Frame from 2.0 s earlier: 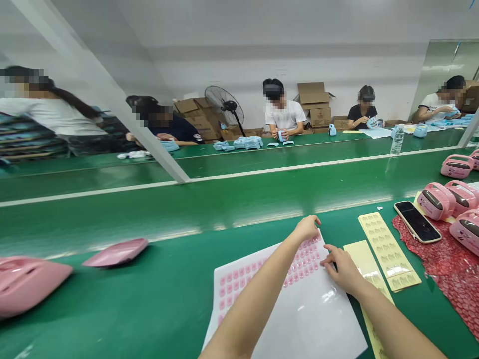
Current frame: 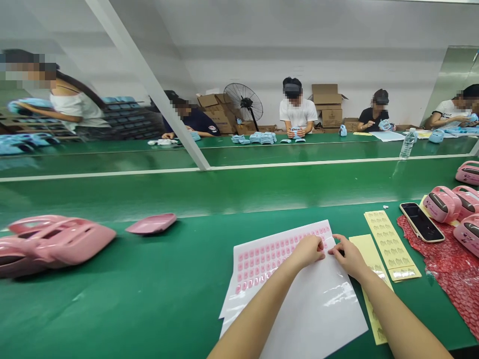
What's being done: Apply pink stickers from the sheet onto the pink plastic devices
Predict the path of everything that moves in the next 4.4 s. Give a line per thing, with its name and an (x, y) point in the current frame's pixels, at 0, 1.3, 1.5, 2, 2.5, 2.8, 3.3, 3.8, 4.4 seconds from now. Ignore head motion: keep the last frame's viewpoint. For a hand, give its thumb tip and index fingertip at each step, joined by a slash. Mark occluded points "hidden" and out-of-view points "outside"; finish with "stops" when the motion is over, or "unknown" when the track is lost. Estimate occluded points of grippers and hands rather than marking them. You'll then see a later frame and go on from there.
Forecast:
small pink sticker: hidden (326, 250) (326, 251) (326, 251) (329, 252) (335, 254) (341, 239) (346, 239) (340, 241)
white sheet of pink stickers: (292, 289) (291, 287) (291, 287) (292, 288) (295, 298) (304, 302) (304, 296) (300, 295) (297, 295)
left hand: (326, 254)/(322, 253) (327, 248)/(322, 252) (326, 249)/(321, 253) (326, 249)/(322, 254) (325, 245)/(321, 245) (332, 256)/(325, 247) (328, 254)/(329, 255) (329, 258)/(330, 258) (334, 261)/(335, 258)
right hand: (334, 250)/(330, 237) (334, 251)/(329, 235) (334, 250)/(329, 235) (334, 251)/(329, 236) (335, 251)/(331, 238) (337, 254)/(336, 241) (342, 249)/(343, 240) (347, 241)/(348, 240) (340, 244)/(343, 242)

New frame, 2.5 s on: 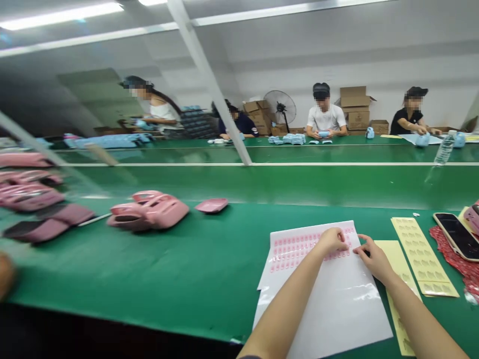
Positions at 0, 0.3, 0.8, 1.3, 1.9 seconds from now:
small pink sticker: (352, 249) (357, 252) (365, 239) (371, 239) (364, 240)
white sheet of pink stickers: (318, 286) (326, 292) (326, 286) (323, 285) (320, 284)
left hand: (348, 242)/(344, 242) (355, 254)/(348, 244) (351, 251)/(352, 253) (352, 255)/(353, 255) (356, 259)/(357, 256)
right hand: (358, 249)/(355, 236) (361, 252)/(359, 240) (365, 248)/(366, 240) (371, 240)/(373, 240) (365, 243)/(367, 242)

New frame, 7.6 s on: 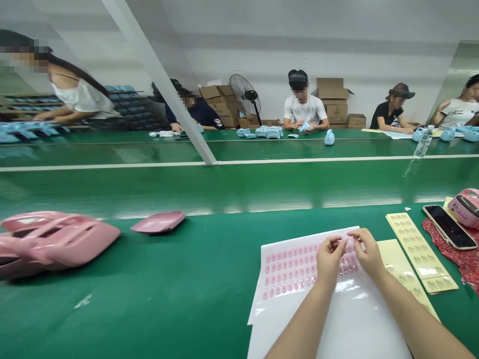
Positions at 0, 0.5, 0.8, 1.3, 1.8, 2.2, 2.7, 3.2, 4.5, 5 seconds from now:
left hand: (347, 238)/(342, 240) (348, 243)/(344, 244) stops
right hand: (355, 238)/(346, 236) (348, 241)/(345, 238) (348, 243)/(343, 241) (346, 239)/(347, 241) (348, 236)/(352, 243) (349, 237)/(353, 245) (352, 233)/(350, 242) (351, 236)/(351, 239) (354, 232)/(355, 236) (356, 232)/(356, 236)

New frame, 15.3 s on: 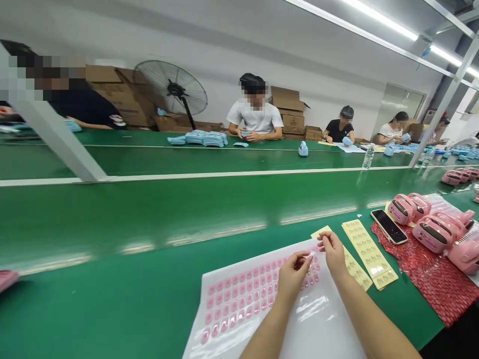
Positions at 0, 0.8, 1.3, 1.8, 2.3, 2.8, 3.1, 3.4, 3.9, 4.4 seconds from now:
small pink sticker: (311, 254) (307, 259) (309, 259) (310, 260) (310, 261) (310, 261) (312, 262) (315, 261) (312, 263) (310, 264)
left hand: (313, 256)/(310, 256) (309, 258)/(304, 263) (310, 260)/(308, 267) (312, 263)/(307, 263) (311, 264)/(307, 264) (312, 265)/(310, 265) (315, 267)/(313, 263) stops
right hand: (322, 238)/(316, 240) (308, 257)/(309, 256) (310, 263)/(311, 262) (311, 261)/(313, 263) (312, 260)/(314, 264) (312, 260)/(314, 264) (313, 261)/(314, 263) (315, 257)/(314, 261) (312, 260)/(311, 266) (311, 261)/(310, 267)

